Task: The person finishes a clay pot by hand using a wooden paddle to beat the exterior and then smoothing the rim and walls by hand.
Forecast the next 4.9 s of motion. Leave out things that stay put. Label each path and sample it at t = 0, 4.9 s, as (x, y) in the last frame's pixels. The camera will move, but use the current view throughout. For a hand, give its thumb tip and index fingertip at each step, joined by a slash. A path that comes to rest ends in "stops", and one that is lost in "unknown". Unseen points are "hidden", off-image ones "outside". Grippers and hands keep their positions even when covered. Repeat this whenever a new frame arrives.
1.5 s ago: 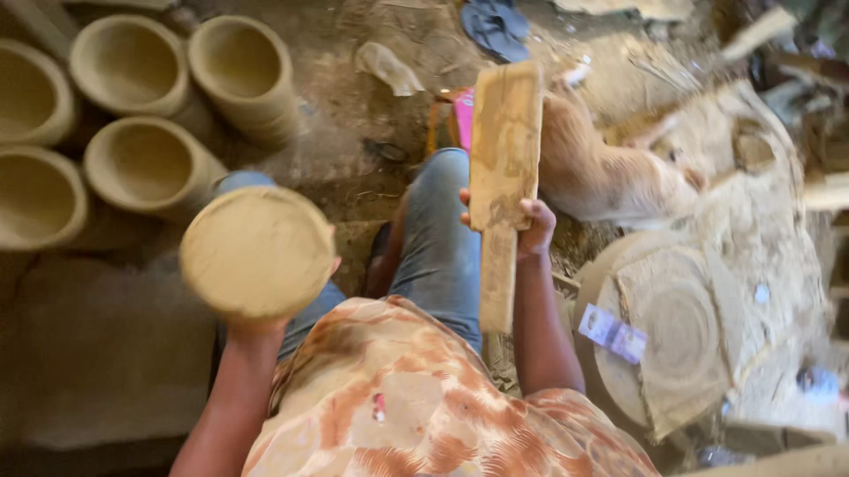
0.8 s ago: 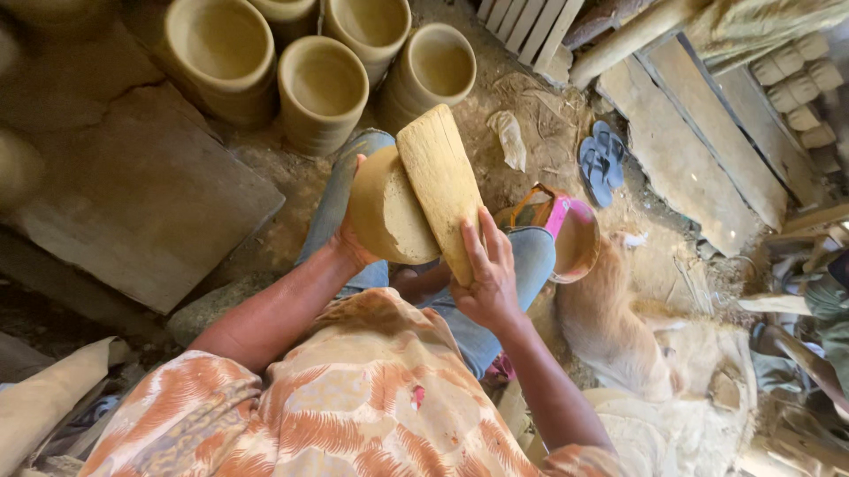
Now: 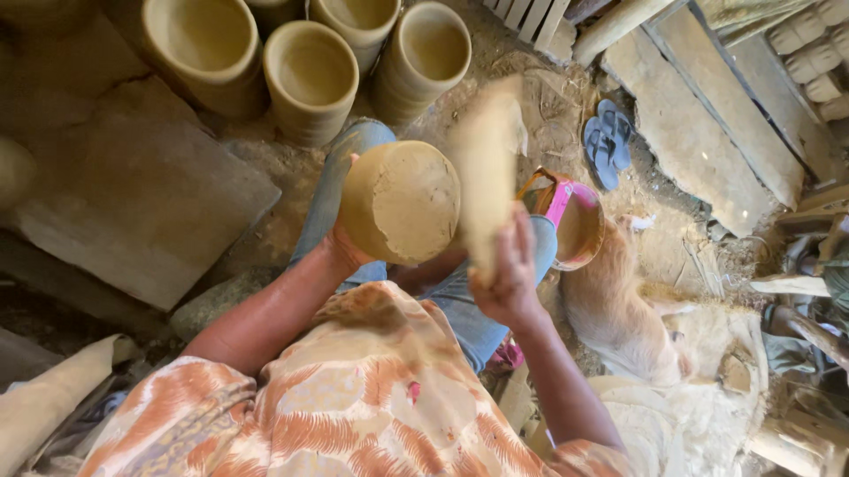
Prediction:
shallow clay pot: (399, 201) (385, 217)
wooden paddle: (487, 172) (469, 187)
right hand: (477, 268)/(498, 219) (458, 280)/(469, 234)

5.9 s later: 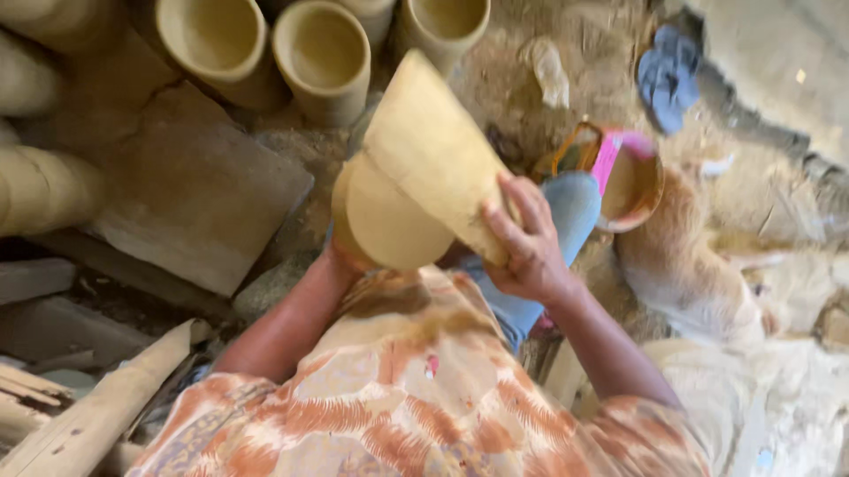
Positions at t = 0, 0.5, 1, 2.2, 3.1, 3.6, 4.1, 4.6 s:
shallow clay pot: (389, 219) (409, 167) hidden (401, 204) (420, 159) (367, 211) (396, 185) (405, 190)
wooden paddle: (438, 156) (426, 238) (414, 234) (451, 149) (412, 192) (644, 162) (633, 181) (633, 181)
left hand: (357, 170)/(420, 171) (339, 174)/(395, 162) unknown
right hand: (484, 257)/(473, 216) (474, 284)/(441, 255) (473, 303)/(446, 272) (495, 238)/(492, 179) (468, 265)/(448, 219) (599, 192)/(654, 166) (480, 238)/(503, 191) (474, 170)/(448, 145)

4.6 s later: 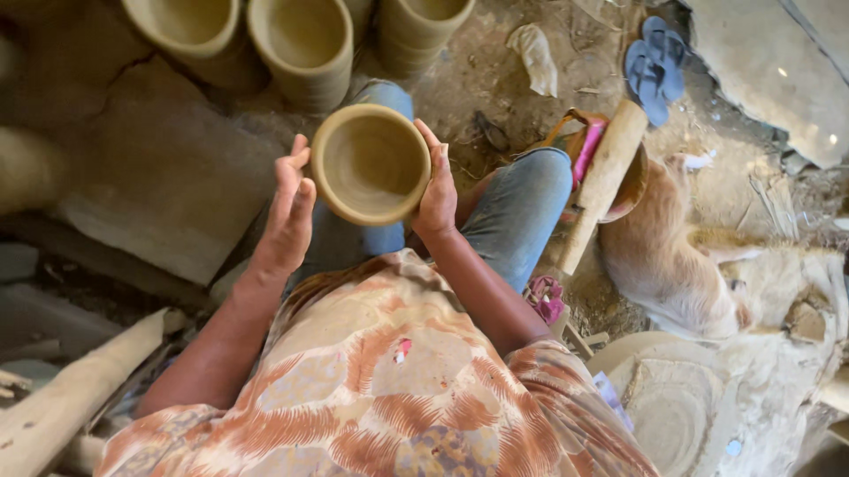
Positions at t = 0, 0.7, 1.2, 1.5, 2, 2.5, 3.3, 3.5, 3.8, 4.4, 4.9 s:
shallow clay pot: (370, 164) (348, 171) (350, 180) (352, 173) (352, 175) (356, 186) (332, 184) (311, 188) (339, 190) (198, 222) (92, 254)
left hand: (301, 181)/(306, 144) (250, 123)/(262, 82) (256, 147)/(255, 94) (280, 171)/(301, 124) (267, 159)/(310, 122) (263, 145)/(322, 128) (251, 156)/(285, 133) (198, 179)/(253, 143) (302, 222)/(294, 177) (193, 186)/(206, 188) (153, 261)/(126, 256)
right hand: (444, 146)/(419, 119) (435, 207)/(414, 166) (416, 202)/(408, 153) (469, 145)/(445, 113) (470, 145)/(450, 107) (453, 174)/(434, 135) (364, 184)/(373, 134) (325, 276)/(315, 223) (355, 265)/(344, 254) (330, 147)/(323, 88) (370, 135)/(366, 112)

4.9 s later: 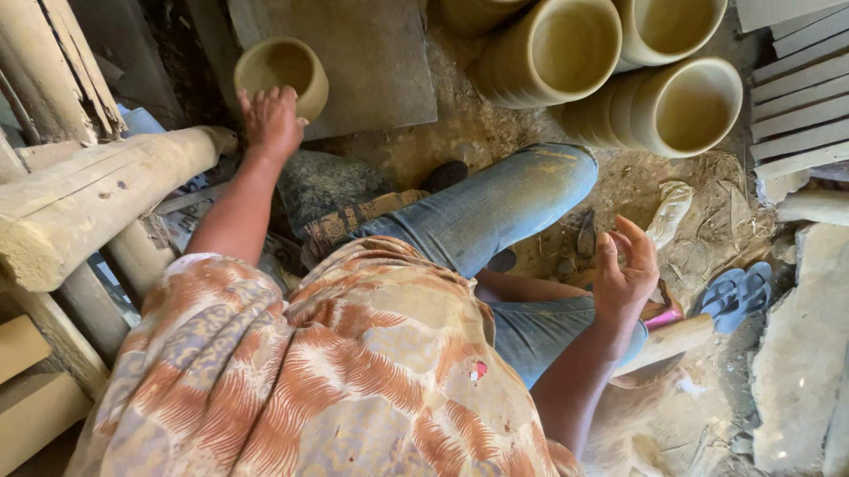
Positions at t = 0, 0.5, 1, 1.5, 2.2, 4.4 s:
shallow clay pot: (281, 80) (285, 92) (307, 90) stops
left hand: (305, 122)/(292, 100) (305, 128)/(299, 115) (285, 101)/(266, 106) (262, 15)/(192, 37) outside outside
right hand: (604, 236)/(619, 220) (592, 239)/(608, 223) (580, 245)/(596, 227) (582, 250)/(598, 232) (587, 264)/(606, 252) (593, 284)/(607, 274)

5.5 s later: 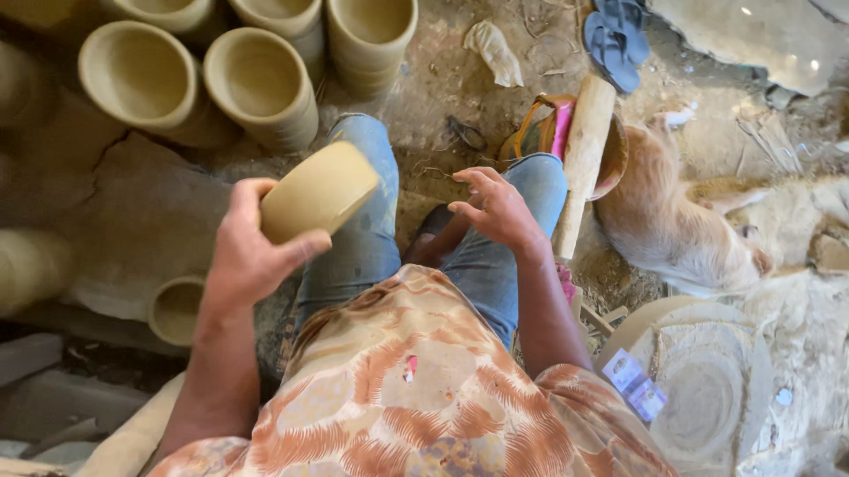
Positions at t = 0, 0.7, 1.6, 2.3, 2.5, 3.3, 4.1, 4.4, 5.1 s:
shallow clay pot: (318, 193) (340, 184) (339, 184) (342, 190) (342, 185) (346, 191) stops
left hand: (327, 243)/(279, 194) (312, 181)/(324, 192) (319, 186)/(328, 197) (306, 197)/(324, 204) (312, 198)/(324, 209) (310, 210)/(323, 209) (294, 225)/(334, 218) (292, 229)/(338, 219) (281, 232)/(336, 212)
right hand: (452, 211)/(454, 178) (342, 219)/(361, 134) (362, 185)/(362, 127) (352, 219)/(359, 134) (359, 180)/(358, 131) (366, 203)/(365, 141) (354, 180)/(359, 132) (351, 198)/(357, 137) (385, 144)/(380, 138)

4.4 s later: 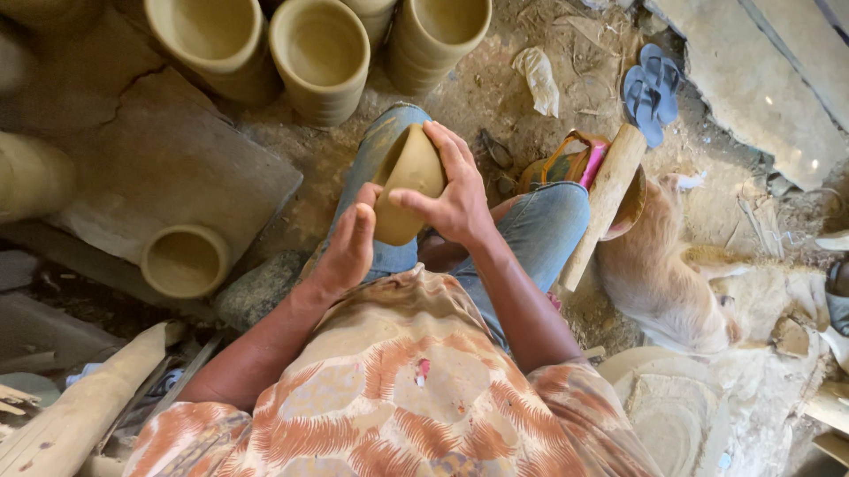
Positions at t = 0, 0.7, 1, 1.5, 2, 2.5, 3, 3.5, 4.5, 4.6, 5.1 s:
shallow clay pot: (406, 184) (404, 185) (402, 182) (404, 184) (421, 189) (405, 186) (409, 181) (397, 169) (395, 177) stops
left hand: (356, 208)/(391, 208) (339, 208)/(387, 200) (333, 203)/(385, 195) (336, 206)/(385, 194) (377, 217)/(401, 204) (381, 199)/(390, 206) (378, 194)/(392, 192) (377, 183)/(389, 174) (372, 191)/(387, 180) (376, 195)/(390, 188) (379, 199)/(390, 190)
right hand: (409, 190)/(430, 132) (447, 145)/(440, 137) (425, 198)/(445, 137) (421, 197)/(449, 133) (457, 180)/(442, 138) (441, 161)/(439, 143) (439, 176)/(441, 124) (408, 200)/(430, 142) (413, 169)/(423, 123) (435, 140)/(430, 122) (442, 139)/(427, 129)

